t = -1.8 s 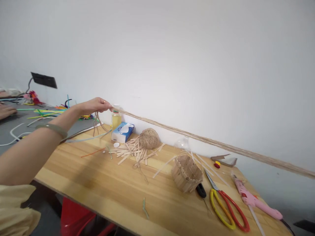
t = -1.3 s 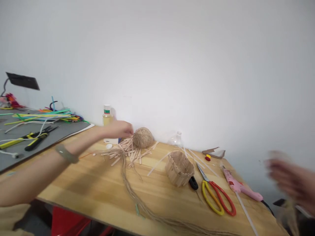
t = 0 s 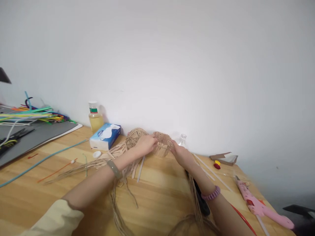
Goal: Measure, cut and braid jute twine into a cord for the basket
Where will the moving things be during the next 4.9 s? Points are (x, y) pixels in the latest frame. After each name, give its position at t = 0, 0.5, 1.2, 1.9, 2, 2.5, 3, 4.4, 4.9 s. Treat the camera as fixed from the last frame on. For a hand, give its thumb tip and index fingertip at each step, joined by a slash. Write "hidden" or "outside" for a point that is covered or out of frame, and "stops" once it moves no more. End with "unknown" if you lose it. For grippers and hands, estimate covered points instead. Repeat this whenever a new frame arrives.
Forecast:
bundle of jute twine strands: (194, 197) (171, 141) (168, 140) (161, 134) (161, 136) (162, 138) (164, 139) (163, 140) (169, 142)
small craft-stick basket: (162, 144) (163, 133) stops
left hand: (155, 144)/(157, 144) (170, 137)/(171, 141) (165, 135)/(164, 139) (154, 122)/(155, 123) (156, 124)/(157, 126) (159, 128)/(158, 133) (166, 136)/(168, 139) (166, 137)/(162, 147) (168, 143)/(168, 153)
right hand: (172, 149)/(171, 141) (168, 137)/(169, 146) (166, 140)/(166, 150) (161, 144)/(159, 148) (160, 145)/(158, 149) (164, 142)/(162, 150) (162, 145)/(161, 151) (170, 141)/(170, 141) (173, 142)/(173, 144)

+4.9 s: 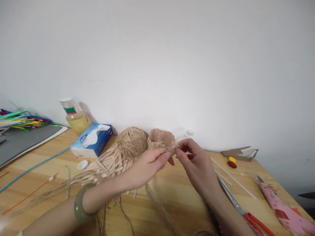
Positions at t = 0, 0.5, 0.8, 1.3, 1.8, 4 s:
bundle of jute twine strands: (170, 150) (173, 152) (172, 152) (170, 158) (172, 160) (256, 185)
pink hot glue gun: (280, 208) (280, 208) (280, 208) (280, 208) (280, 208) outside
left hand: (169, 152)/(170, 166) (169, 152)/(170, 166) (171, 153)/(169, 167) (170, 156)/(168, 170) (172, 159)/(170, 172) (269, 189)/(262, 193)
right hand: (177, 149)/(176, 152) (182, 148)/(180, 151) (181, 147)/(176, 144) (177, 157)/(167, 150) (175, 160)/(169, 158) outside

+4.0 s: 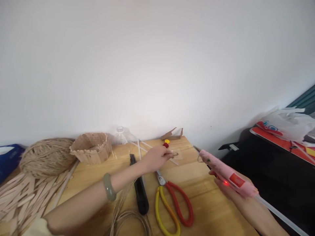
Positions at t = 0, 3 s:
pink hot glue gun: (229, 176) (219, 195)
right hand: (211, 175)/(204, 156) (203, 176)/(187, 171)

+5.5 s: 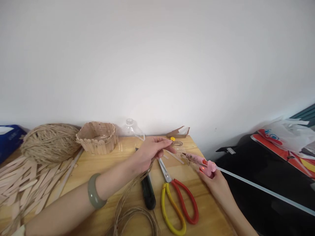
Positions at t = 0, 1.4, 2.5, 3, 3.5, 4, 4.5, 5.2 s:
bundle of jute twine strands: (173, 144) (168, 146) (143, 140) (137, 135) (137, 139) (139, 141) (138, 144) (137, 145)
pink hot glue gun: (203, 165) (196, 159) stops
left hand: (173, 141)/(173, 148) (167, 143)/(166, 149) (141, 142)/(140, 139) (136, 135)/(134, 135) (135, 138)/(133, 136) (138, 142)/(139, 142) (138, 142)/(136, 141) (139, 147)/(136, 147)
right hand: (198, 169)/(202, 165) (194, 176)/(193, 168) (140, 141)/(145, 149) (142, 139)/(142, 133) (146, 141)/(140, 137) (146, 142)/(142, 139) (148, 142)/(141, 135) (153, 141)/(142, 134)

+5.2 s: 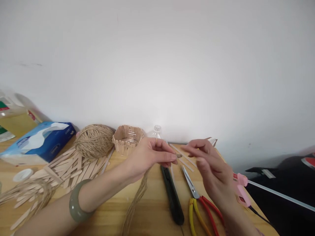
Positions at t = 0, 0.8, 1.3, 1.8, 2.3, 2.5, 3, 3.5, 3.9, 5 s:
bundle of jute twine strands: (177, 156) (181, 160) (176, 162) (181, 166) (182, 162) (181, 163) (170, 165) (175, 162) (173, 166) (165, 195)
left hand: (180, 159)/(176, 158) (184, 160)/(180, 163) (182, 162)/(182, 166) (183, 166)/(181, 174) (183, 163)/(180, 168) (184, 165)/(181, 170) (177, 155)/(172, 150) (175, 155)/(171, 149) (177, 154)/(174, 147) (42, 227)/(70, 216)
right hand: (195, 155)/(184, 147) (188, 158)/(181, 140) (183, 159)/(177, 160) (185, 158)/(188, 172) (190, 155)/(182, 160) (185, 158)/(185, 169) (184, 147)/(180, 158) (175, 158)/(178, 162) (172, 160)/(170, 162) (240, 132)/(243, 136)

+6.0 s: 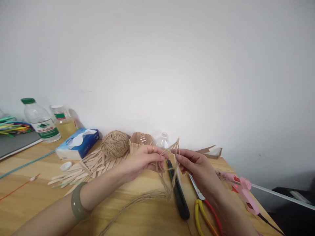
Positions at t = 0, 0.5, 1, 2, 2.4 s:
left hand: (168, 157)/(170, 160) (173, 160)/(172, 161) (169, 160)/(168, 161) (166, 157)/(167, 157) (165, 155)/(165, 155)
right hand: (174, 155)/(170, 155) (171, 155)/(171, 154) (170, 158)/(170, 161) (168, 161)/(166, 163) (170, 154)/(167, 168)

